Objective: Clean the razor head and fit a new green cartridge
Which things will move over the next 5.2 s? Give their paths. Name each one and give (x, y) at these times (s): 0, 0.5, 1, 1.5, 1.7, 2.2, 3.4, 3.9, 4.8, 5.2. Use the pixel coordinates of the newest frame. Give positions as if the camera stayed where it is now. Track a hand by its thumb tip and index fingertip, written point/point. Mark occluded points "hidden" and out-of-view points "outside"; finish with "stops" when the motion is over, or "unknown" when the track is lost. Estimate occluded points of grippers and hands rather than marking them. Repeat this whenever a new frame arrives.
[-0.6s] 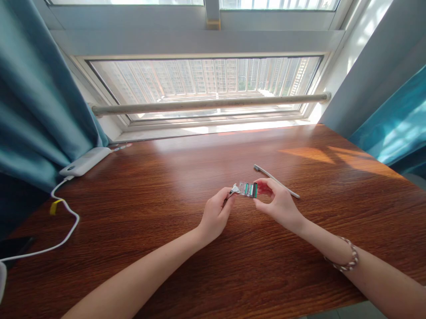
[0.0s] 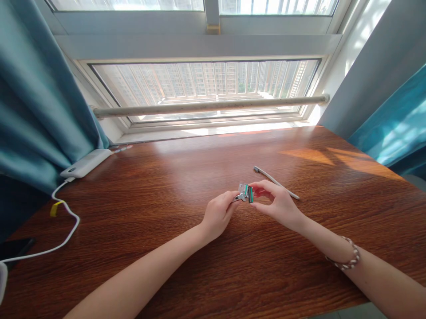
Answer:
grey and black razor handle: (235, 199) (231, 205) (236, 215) (237, 216) (237, 217) (238, 216) (240, 218) (241, 218) (239, 222) (238, 222)
left hand: (239, 202)/(245, 199) (234, 194)/(242, 199) (243, 204)/(246, 209) (245, 207)/(248, 211) (246, 208)/(247, 212) (246, 209)/(248, 213) (246, 210)/(251, 215) (247, 211)/(252, 214) (246, 207)/(253, 221) (247, 209)/(251, 221)
right hand: (253, 204)/(249, 187) (253, 203)/(249, 186) (257, 196)/(245, 187) (257, 197)/(245, 190) (258, 197)/(245, 189) (258, 199)/(244, 190) (261, 202)/(248, 189) (259, 204)/(248, 190) stops

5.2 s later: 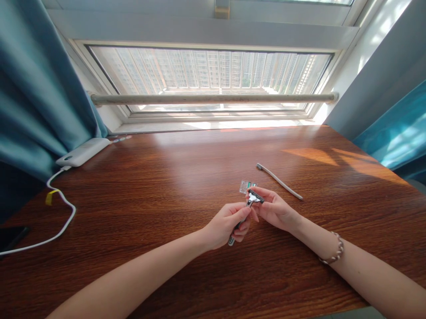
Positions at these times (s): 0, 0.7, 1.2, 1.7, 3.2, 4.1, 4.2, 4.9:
grey and black razor handle: (242, 221) (241, 222) (242, 222) (242, 221) (242, 221) (242, 222) (243, 221) (226, 207)
green razor cartridge: (256, 196) (258, 199) (259, 199) (258, 198) (260, 201) (259, 201) (259, 201) (235, 181)
left hand: (251, 208)/(254, 221) (252, 210)/(258, 226) (252, 210)/(257, 224) (252, 208)/(256, 222) (253, 209)/(259, 224) (252, 211)/(257, 225) (252, 211)/(257, 224) (231, 187)/(233, 201)
right hand: (262, 205)/(252, 190) (263, 210)/(252, 192) (264, 209)/(252, 192) (265, 205)/(252, 191) (267, 208)/(252, 193) (264, 212)/(251, 195) (265, 211)/(253, 195) (260, 194)/(262, 204)

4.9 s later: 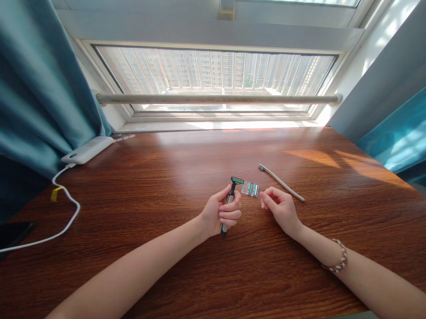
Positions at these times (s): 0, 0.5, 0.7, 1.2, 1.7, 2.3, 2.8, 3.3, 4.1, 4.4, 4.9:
grey and black razor handle: (228, 207) (240, 229) (241, 231) (241, 234) (242, 234) (242, 234) (242, 234) (242, 234) (243, 234) (240, 225) (242, 211)
green razor cartridge: (238, 181) (252, 201) (255, 204) (255, 206) (255, 205) (255, 205) (255, 206) (255, 207) (256, 207) (253, 201) (259, 202)
left hand: (234, 188)/(236, 202) (249, 207)/(246, 224) (250, 207)/(247, 226) (251, 209)/(247, 228) (250, 209)/(248, 228) (252, 210)/(249, 228) (252, 210)/(249, 228) (251, 210)/(249, 229) (252, 210)/(249, 229) (245, 202)/(249, 220) (249, 208)/(247, 221)
right hand: (262, 195)/(264, 204) (254, 208)/(255, 200) (256, 210)/(255, 204) (256, 210)/(254, 206) (255, 211)/(253, 206) (254, 210)/(252, 206) (255, 210)/(253, 207) (255, 211)/(253, 207) (256, 211)/(253, 208) (255, 210)/(254, 195) (259, 214)/(254, 192)

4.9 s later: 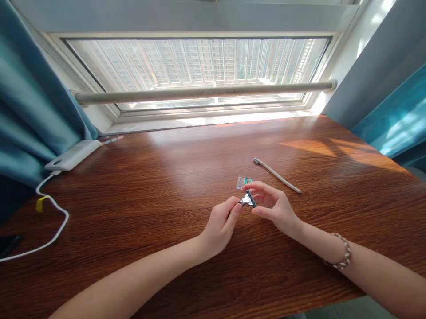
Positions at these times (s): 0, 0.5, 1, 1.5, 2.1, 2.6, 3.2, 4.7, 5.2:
grey and black razor handle: (235, 208) (239, 215) (234, 219) (228, 214) (229, 218) (229, 220) (226, 210) (240, 214) (239, 213)
green razor cartridge: (252, 198) (255, 199) (255, 201) (253, 197) (246, 207) (248, 207) (246, 203) (254, 202) (254, 204)
left hand: (242, 205)/(240, 219) (243, 203)/(242, 219) (242, 203)/(241, 219) (234, 196)/(235, 214) (240, 197)/(245, 215) (244, 202)/(239, 218) (251, 216)/(246, 193) (246, 217)/(243, 225) (247, 216)/(246, 224)
right hand: (252, 211)/(247, 188) (252, 214)/(246, 192) (255, 215)/(246, 193) (250, 212)/(246, 190) (247, 216)/(238, 198) (248, 213)/(239, 199) (250, 214)/(242, 193) (262, 213)/(246, 196) (259, 215)/(246, 196)

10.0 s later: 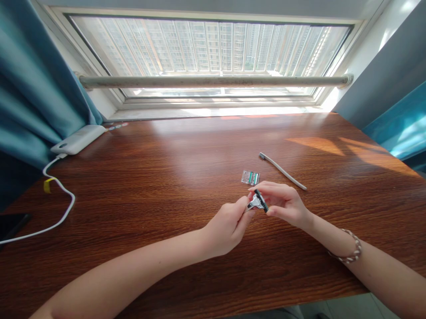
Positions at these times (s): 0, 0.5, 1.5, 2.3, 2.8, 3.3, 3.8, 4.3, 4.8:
grey and black razor handle: (247, 208) (247, 210) (245, 206) (234, 212) (245, 221) (247, 218) stops
green razor cartridge: (262, 200) (261, 203) (260, 198) (250, 183) (258, 197) stops
left hand: (253, 212)/(252, 218) (254, 214)/(255, 218) (255, 208)/(255, 215) (243, 191)/(247, 208) (253, 202)/(256, 217) (254, 200)/(255, 214) (254, 200)/(258, 215) (255, 201)/(257, 215) (253, 200)/(257, 210)
right hand: (268, 215)/(255, 191) (266, 218)/(253, 194) (265, 211)/(254, 191) (265, 194)/(260, 180) (261, 203)/(257, 195) (261, 202)/(257, 197) (262, 201)/(258, 197) (261, 202)/(257, 197) (261, 205)/(260, 193)

